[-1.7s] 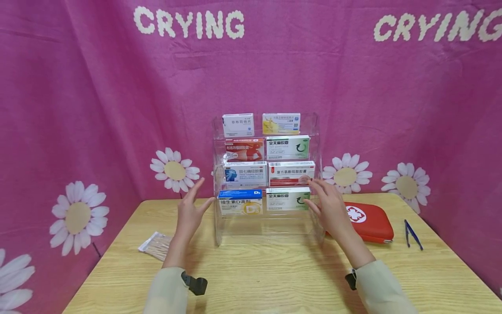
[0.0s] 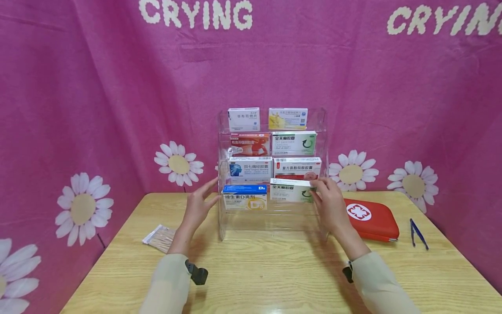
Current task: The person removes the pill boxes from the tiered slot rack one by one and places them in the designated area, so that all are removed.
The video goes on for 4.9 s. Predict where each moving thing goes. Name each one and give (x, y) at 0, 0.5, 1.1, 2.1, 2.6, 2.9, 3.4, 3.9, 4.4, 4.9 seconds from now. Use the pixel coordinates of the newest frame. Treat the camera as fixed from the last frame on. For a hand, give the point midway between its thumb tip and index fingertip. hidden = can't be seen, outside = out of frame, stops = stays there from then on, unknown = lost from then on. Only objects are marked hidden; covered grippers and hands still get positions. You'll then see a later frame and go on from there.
white and green pill box: (292, 191) (290, 183) (257, 212) (222, 252) (218, 259) stops
right hand: (311, 186) (312, 184) (279, 208) (241, 239) (239, 245) (236, 247) (237, 248) (246, 230) (260, 207) (262, 192)

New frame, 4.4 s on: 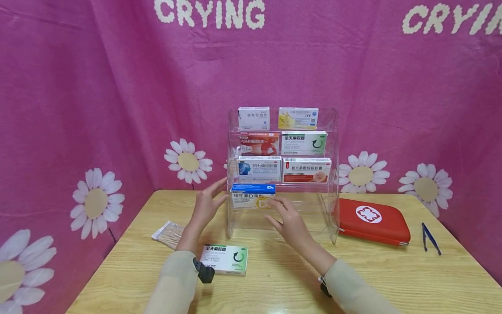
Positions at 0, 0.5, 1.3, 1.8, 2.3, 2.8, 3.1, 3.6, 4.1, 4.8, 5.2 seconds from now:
blue, white and orange vitamin D box: (254, 196) (253, 196) (256, 192) (262, 186) (267, 202) (274, 234) (275, 248) (275, 253) (273, 259) stops
right hand: (268, 206) (271, 192) (274, 190) (281, 187) (288, 202) (293, 226) (293, 236) (293, 241) (291, 246) (290, 243) (296, 225)

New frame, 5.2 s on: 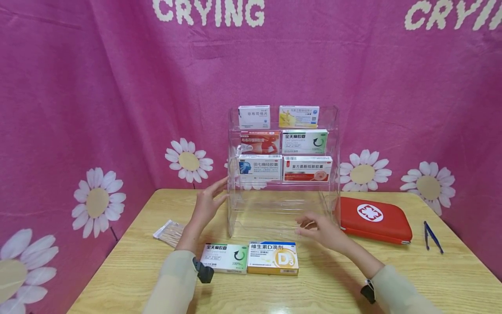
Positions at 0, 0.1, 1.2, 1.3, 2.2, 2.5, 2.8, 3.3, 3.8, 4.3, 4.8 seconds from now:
white and red pill box: (307, 168) (307, 168) (306, 169) (306, 169) (306, 167) (307, 162) (311, 155) (291, 177) (259, 220) (238, 241) (225, 262)
right hand: (297, 224) (298, 218) (323, 163) (323, 164) (324, 159) (326, 156) (330, 152) (314, 177) (282, 215) (261, 232) (247, 248)

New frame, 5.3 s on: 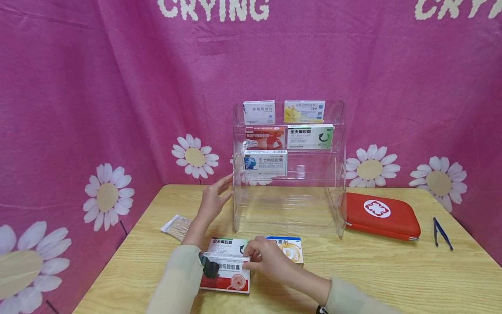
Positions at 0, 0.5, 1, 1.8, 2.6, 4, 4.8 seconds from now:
white and red pill box: (224, 273) (224, 283) stops
white pill box with blue head picture: (265, 163) (265, 163) (265, 163) (265, 163) (264, 163) (266, 161) (278, 162)
right hand: (247, 258) (247, 265) (249, 266) (253, 232) (282, 162) (286, 158) (300, 161)

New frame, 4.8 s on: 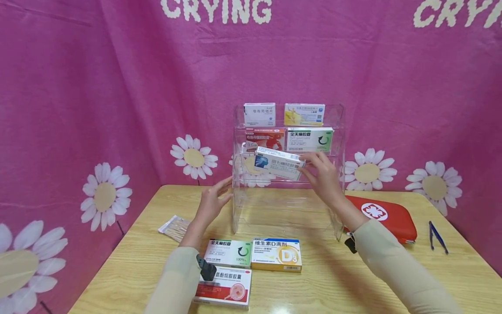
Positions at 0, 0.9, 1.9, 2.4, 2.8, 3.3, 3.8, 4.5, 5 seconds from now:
white pill box with blue head picture: (278, 164) (281, 223) (282, 283) (280, 288) stops
right hand: (300, 164) (305, 219) (305, 268) (302, 272) (300, 273) (300, 274) (302, 266) (320, 170) (326, 136)

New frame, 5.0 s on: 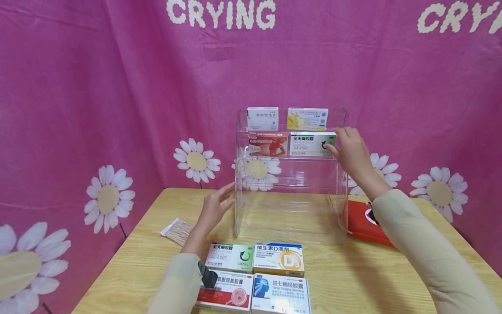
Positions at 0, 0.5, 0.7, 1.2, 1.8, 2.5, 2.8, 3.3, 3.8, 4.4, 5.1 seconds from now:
white and green pill box: (312, 145) (312, 144) (311, 144) (312, 141) (319, 127) (325, 148) (328, 172) (333, 214) (335, 243) (332, 258) (331, 262)
right hand: (329, 140) (328, 140) (328, 140) (329, 136) (338, 125) (347, 147) (350, 169) (354, 206) (353, 232) (349, 245) (343, 250)

